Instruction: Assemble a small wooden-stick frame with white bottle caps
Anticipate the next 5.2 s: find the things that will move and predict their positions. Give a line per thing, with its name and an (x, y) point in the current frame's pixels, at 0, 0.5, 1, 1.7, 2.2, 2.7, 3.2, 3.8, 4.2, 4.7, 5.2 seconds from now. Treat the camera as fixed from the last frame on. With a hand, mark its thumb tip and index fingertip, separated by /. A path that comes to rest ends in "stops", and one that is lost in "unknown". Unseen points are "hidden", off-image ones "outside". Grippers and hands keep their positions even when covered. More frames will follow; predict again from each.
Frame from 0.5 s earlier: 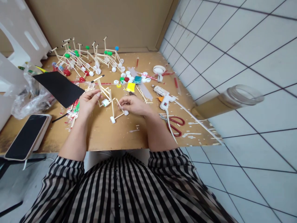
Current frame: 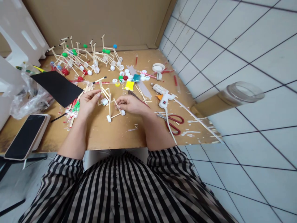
left hand: (104, 92)/(101, 91) (105, 92)/(102, 91) (106, 92)/(103, 92) (105, 93)/(103, 91) (105, 92)/(103, 91) (103, 91)/(102, 91) (103, 90)/(101, 91) (103, 90)/(101, 91) (103, 91)/(102, 91) (97, 90)/(95, 88) (108, 103)/(104, 102)
right hand: (116, 108)/(115, 106) (116, 108)/(115, 108) (116, 106)/(116, 105) (112, 103)/(113, 102) (111, 103)/(111, 103) (111, 102)/(109, 102) (110, 102)/(106, 103) (108, 102)/(107, 102) (107, 102)/(106, 103) stops

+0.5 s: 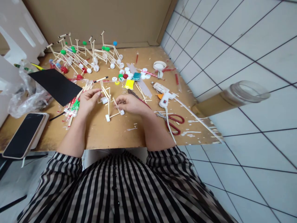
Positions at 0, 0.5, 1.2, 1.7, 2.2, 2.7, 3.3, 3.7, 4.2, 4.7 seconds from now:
left hand: (104, 91)/(101, 90) (105, 91)/(102, 90) (104, 91)/(102, 90) (104, 90)/(102, 90) (102, 90)/(101, 89) (102, 89)/(100, 90) (102, 89)/(100, 90) (102, 89)/(101, 90) (96, 89)/(93, 86) (107, 102)/(103, 101)
right hand: (115, 107)/(115, 107) (115, 105)/(115, 104) (111, 102)/(112, 101) (110, 102)/(110, 101) (110, 101)/(108, 101) (109, 101)/(105, 102) (107, 101)/(105, 101) (106, 101)/(105, 102) stops

